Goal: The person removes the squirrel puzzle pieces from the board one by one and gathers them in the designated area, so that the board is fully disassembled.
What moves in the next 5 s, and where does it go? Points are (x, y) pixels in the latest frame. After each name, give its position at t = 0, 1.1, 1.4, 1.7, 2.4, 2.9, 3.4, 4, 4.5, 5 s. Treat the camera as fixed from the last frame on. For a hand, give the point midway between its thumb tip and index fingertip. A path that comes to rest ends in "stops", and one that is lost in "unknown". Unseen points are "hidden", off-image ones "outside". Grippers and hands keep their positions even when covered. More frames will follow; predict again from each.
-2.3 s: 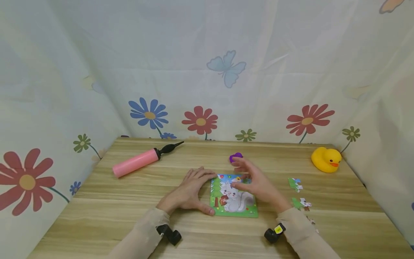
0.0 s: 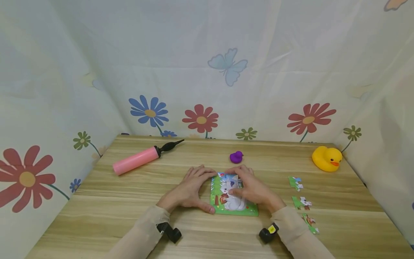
blue sky puzzle piece: (230, 178) (231, 176) (239, 169) (256, 160) (280, 166) (279, 176) (277, 181) stops
right hand: (223, 180) (227, 175) (234, 168) (250, 161) (273, 165) (272, 174) (269, 179) (269, 180) (269, 179) (273, 166)

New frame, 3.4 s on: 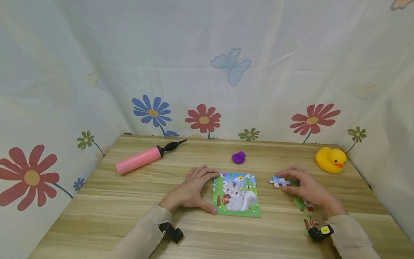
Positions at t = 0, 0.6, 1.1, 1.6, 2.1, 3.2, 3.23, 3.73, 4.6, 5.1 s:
right hand: (272, 179) (272, 181) (272, 180) (276, 167) (265, 157) (231, 184) (231, 184) (229, 191) (229, 190) (231, 188)

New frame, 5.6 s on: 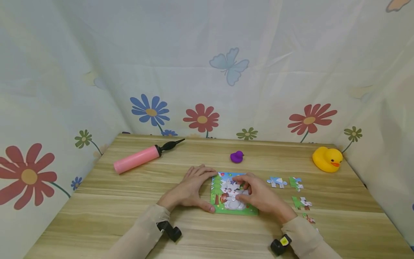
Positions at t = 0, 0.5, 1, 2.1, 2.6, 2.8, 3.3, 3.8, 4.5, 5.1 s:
squirrel face puzzle piece: (234, 189) (235, 186) (251, 171) (283, 187) (281, 200) stops
right hand: (230, 186) (231, 182) (247, 168) (278, 182) (276, 194) (275, 195) (274, 196) (274, 196) (274, 194) (277, 190)

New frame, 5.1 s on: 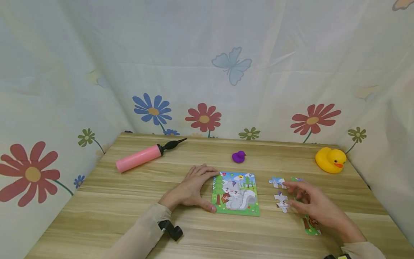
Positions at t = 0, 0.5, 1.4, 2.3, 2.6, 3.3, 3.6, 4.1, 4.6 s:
right hand: (279, 190) (281, 176) (254, 175) (232, 192) (230, 196) (227, 202) stops

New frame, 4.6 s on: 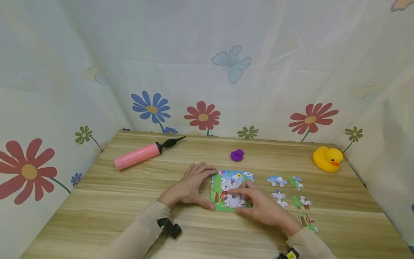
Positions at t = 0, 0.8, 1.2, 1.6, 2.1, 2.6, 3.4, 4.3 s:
white squirrel body puzzle piece: (234, 201) (234, 201) (234, 201) (235, 201) (240, 194) (265, 178) (293, 198) (288, 220)
right hand: (226, 199) (226, 198) (226, 198) (226, 198) (234, 191) (258, 176) (285, 194) (280, 216)

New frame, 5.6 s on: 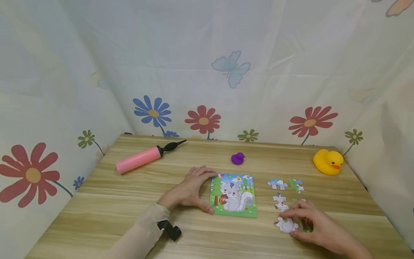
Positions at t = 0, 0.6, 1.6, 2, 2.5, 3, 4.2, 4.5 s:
right hand: (278, 221) (289, 189) (256, 158) (242, 166) (235, 176) (233, 183) (234, 188) (234, 188)

